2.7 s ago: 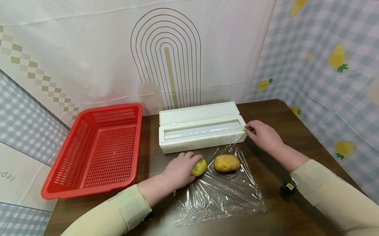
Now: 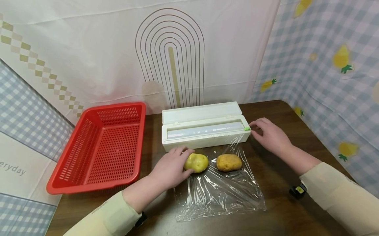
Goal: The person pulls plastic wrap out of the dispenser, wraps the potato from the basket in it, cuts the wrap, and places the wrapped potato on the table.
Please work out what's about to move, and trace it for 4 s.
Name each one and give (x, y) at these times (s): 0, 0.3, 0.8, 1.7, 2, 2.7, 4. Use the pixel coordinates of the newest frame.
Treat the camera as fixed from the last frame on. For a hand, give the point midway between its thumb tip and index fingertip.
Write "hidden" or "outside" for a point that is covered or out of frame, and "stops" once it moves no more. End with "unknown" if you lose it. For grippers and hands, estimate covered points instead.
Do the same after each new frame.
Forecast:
left hand: (195, 160) (193, 160) (193, 148) (226, 142) (237, 144) (243, 144) (238, 136)
right hand: (253, 130) (252, 130) (250, 129) (248, 129) stops

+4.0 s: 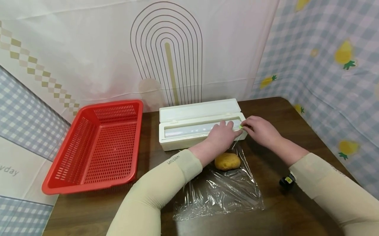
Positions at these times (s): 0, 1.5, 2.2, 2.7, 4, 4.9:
left hand: (237, 134) (230, 129) (168, 127) (171, 129) (181, 128) (236, 129)

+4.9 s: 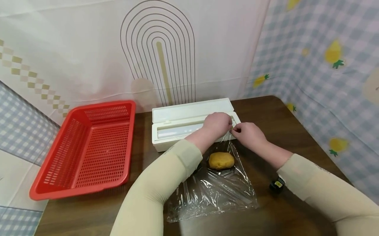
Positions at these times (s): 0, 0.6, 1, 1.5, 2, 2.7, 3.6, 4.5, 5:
green slide cutter: (233, 129) hidden hidden hidden hidden (230, 130) (225, 130) stops
left hand: (230, 128) (229, 128) (229, 127) (228, 126) (226, 127) (225, 128) (220, 130) stops
right hand: (237, 133) (235, 130) (234, 131) (235, 132) (235, 132) (235, 132) (236, 132) (231, 130) (228, 128)

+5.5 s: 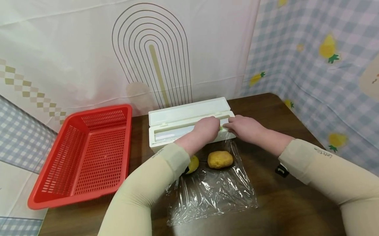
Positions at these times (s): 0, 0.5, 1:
green slide cutter: (221, 129) (220, 130) (212, 130)
left hand: (218, 130) (216, 130) (207, 131)

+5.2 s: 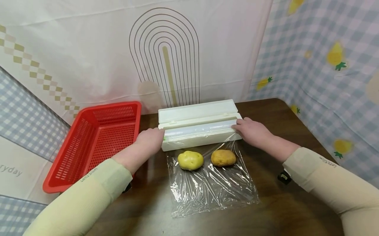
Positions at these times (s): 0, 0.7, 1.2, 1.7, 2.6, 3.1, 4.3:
left hand: (161, 138) (170, 141) (170, 141) (169, 138) (178, 184) (178, 208) (175, 202)
right hand: (236, 130) (238, 131) (238, 131) (241, 129) (248, 157) (251, 189) (255, 196)

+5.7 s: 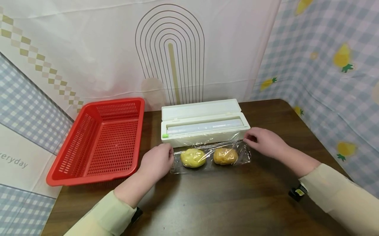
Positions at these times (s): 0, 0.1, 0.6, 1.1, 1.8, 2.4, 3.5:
left hand: (172, 156) (172, 155) (173, 152) (174, 154) (182, 153) (194, 158) (177, 137)
right hand: (246, 141) (246, 140) (248, 141) (247, 146) (246, 140) (225, 156) (236, 135)

